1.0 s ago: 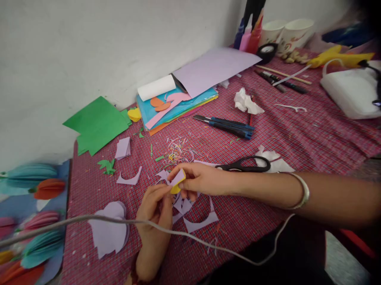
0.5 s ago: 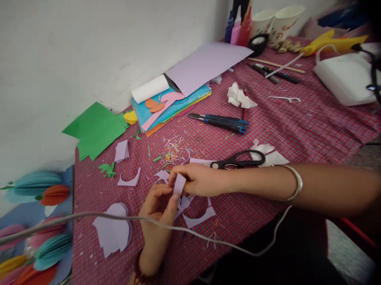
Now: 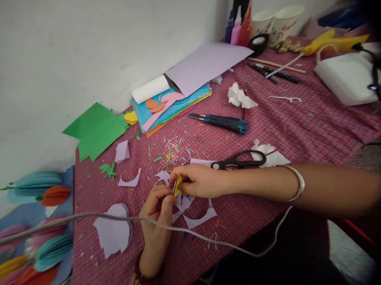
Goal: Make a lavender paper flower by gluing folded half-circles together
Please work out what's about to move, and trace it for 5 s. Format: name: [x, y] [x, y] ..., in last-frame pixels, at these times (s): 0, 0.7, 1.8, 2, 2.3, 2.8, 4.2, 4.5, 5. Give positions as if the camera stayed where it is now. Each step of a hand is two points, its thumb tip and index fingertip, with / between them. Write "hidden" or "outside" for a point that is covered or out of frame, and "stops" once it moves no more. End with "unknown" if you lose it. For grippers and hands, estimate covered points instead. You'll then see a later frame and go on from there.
yellow paper half-circle: [178, 185] [179, 189] [188, 194] [184, 203] [186, 205] [177, 222] hidden outside [128, 224]
lavender paper half-circle: [175, 185] [171, 185] [168, 171] [168, 170] [168, 171] [168, 178] [168, 171] [168, 171] [171, 172]
left hand: [169, 194]/[174, 196] [173, 192]/[176, 199] [181, 198]/[183, 185] [187, 201]/[190, 202] [183, 195]/[181, 199] [168, 194]/[164, 192] [141, 229]/[133, 231] [178, 273]/[178, 277] unknown
right hand: [183, 187]/[173, 188] [183, 188]/[176, 189] [174, 171]/[177, 175] [174, 171]/[178, 175] [174, 172]/[178, 175] [176, 178]/[179, 181] [174, 171]/[180, 175] [175, 170]/[182, 174] [178, 173]/[184, 176]

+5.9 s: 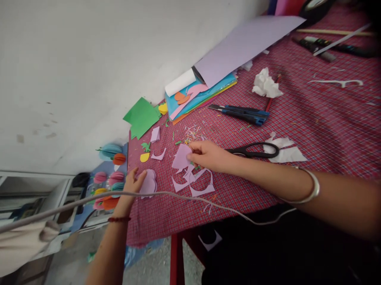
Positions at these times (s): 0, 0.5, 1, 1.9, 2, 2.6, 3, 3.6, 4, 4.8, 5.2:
lavender paper half-circle: [182, 156] [183, 156] [180, 160] [163, 162] [163, 162] [164, 164] [165, 165] [167, 166] [167, 166] [162, 162] [162, 163]
black-handled scissors: [250, 150] [250, 150] [250, 150] [250, 150] [253, 146] [282, 133] [335, 128] [346, 132] stops
bunch of lavender paper offcuts: [194, 180] [194, 180] [194, 180] [194, 180] [194, 180] [194, 180] [194, 180] [194, 180] [194, 180] [197, 155] [193, 160]
flat white tissue piece: [285, 150] [285, 150] [285, 150] [285, 150] [285, 150] [285, 150] [285, 150] [245, 166] [204, 183] [196, 153] [206, 161]
arch-shaped lavender paper offcut: hidden hidden hidden hidden hidden [233, 159] [233, 159] [221, 159] hidden hidden hidden
right hand: [188, 157]/[191, 160] [189, 157]/[192, 160] [188, 163]/[188, 167] [202, 157]/[198, 153] [211, 159]/[204, 153] [270, 136]/[252, 128] [300, 134]/[281, 128] [243, 163]/[231, 157] [212, 183]/[198, 179] [184, 141]/[182, 142] [185, 153]/[184, 154]

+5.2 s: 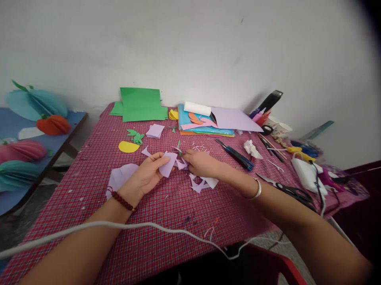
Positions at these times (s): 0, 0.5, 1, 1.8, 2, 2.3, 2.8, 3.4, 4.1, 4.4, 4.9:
bunch of lavender paper offcuts: [193, 176] [194, 187] [199, 166] [188, 172] [188, 143] [186, 147] [180, 142] [184, 156] [202, 172] [189, 150] [176, 130]
flat white tissue piece: [211, 181] [210, 174] [210, 167] hidden hidden hidden hidden hidden hidden hidden hidden
right hand: [189, 165]/[184, 165] [204, 185]/[199, 186] [201, 151]/[200, 150] [187, 170]/[184, 170] [190, 143]/[189, 145] [189, 149]/[189, 149] [183, 145]/[181, 146] [181, 154]/[180, 154] [202, 172]/[195, 166] [188, 149]/[184, 147] [178, 130]/[174, 130]

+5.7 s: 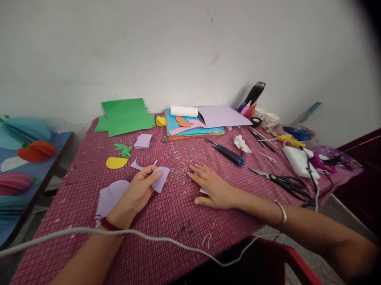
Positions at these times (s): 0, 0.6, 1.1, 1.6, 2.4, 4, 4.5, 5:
lavender paper half-circle: [160, 179] [160, 178] [163, 177] [162, 178] [173, 176] [198, 164] stops
bunch of lavender paper offcuts: [204, 190] hidden hidden [165, 134] [198, 169] hidden hidden hidden
left hand: [165, 171]/[162, 172] [164, 170]/[161, 171] [165, 170]/[162, 173] [164, 171]/[161, 174] [180, 171]/[171, 173] unknown
right hand: [193, 200]/[186, 174] [187, 148]/[186, 151] [161, 136]/[164, 140] [162, 139]/[162, 137] [197, 169]/[196, 169] unknown

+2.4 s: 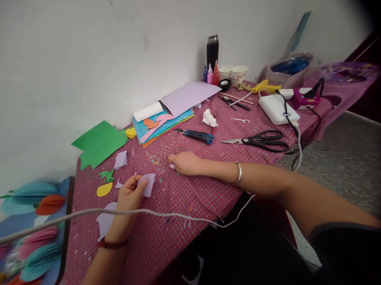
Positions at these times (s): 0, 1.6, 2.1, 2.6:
lavender paper half-circle: [148, 184] [169, 162] stops

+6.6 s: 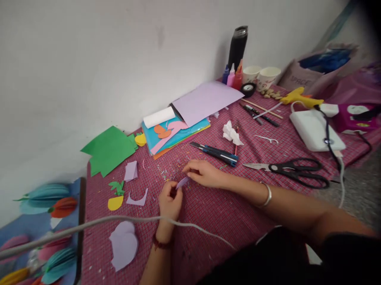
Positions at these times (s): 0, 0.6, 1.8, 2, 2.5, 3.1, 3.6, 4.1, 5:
lavender paper half-circle: [183, 183] [186, 183] [187, 198] [188, 200] [187, 178] [190, 174] [196, 181] [196, 181] [196, 191]
stack of lavender half-circles: [123, 245] [123, 245] [125, 242] [125, 241] [122, 237] [168, 158] stops
lavender paper half-circle: hidden hidden hidden hidden hidden hidden [165, 155] [182, 181] [189, 155]
right hand: [189, 174]/[184, 175] [193, 184]/[190, 185] [193, 198]/[179, 189] [193, 198]/[181, 196] [191, 179]/[191, 179] [191, 171]/[191, 173] [195, 180]/[184, 175] [189, 178]/[187, 176] [195, 153]/[198, 155]

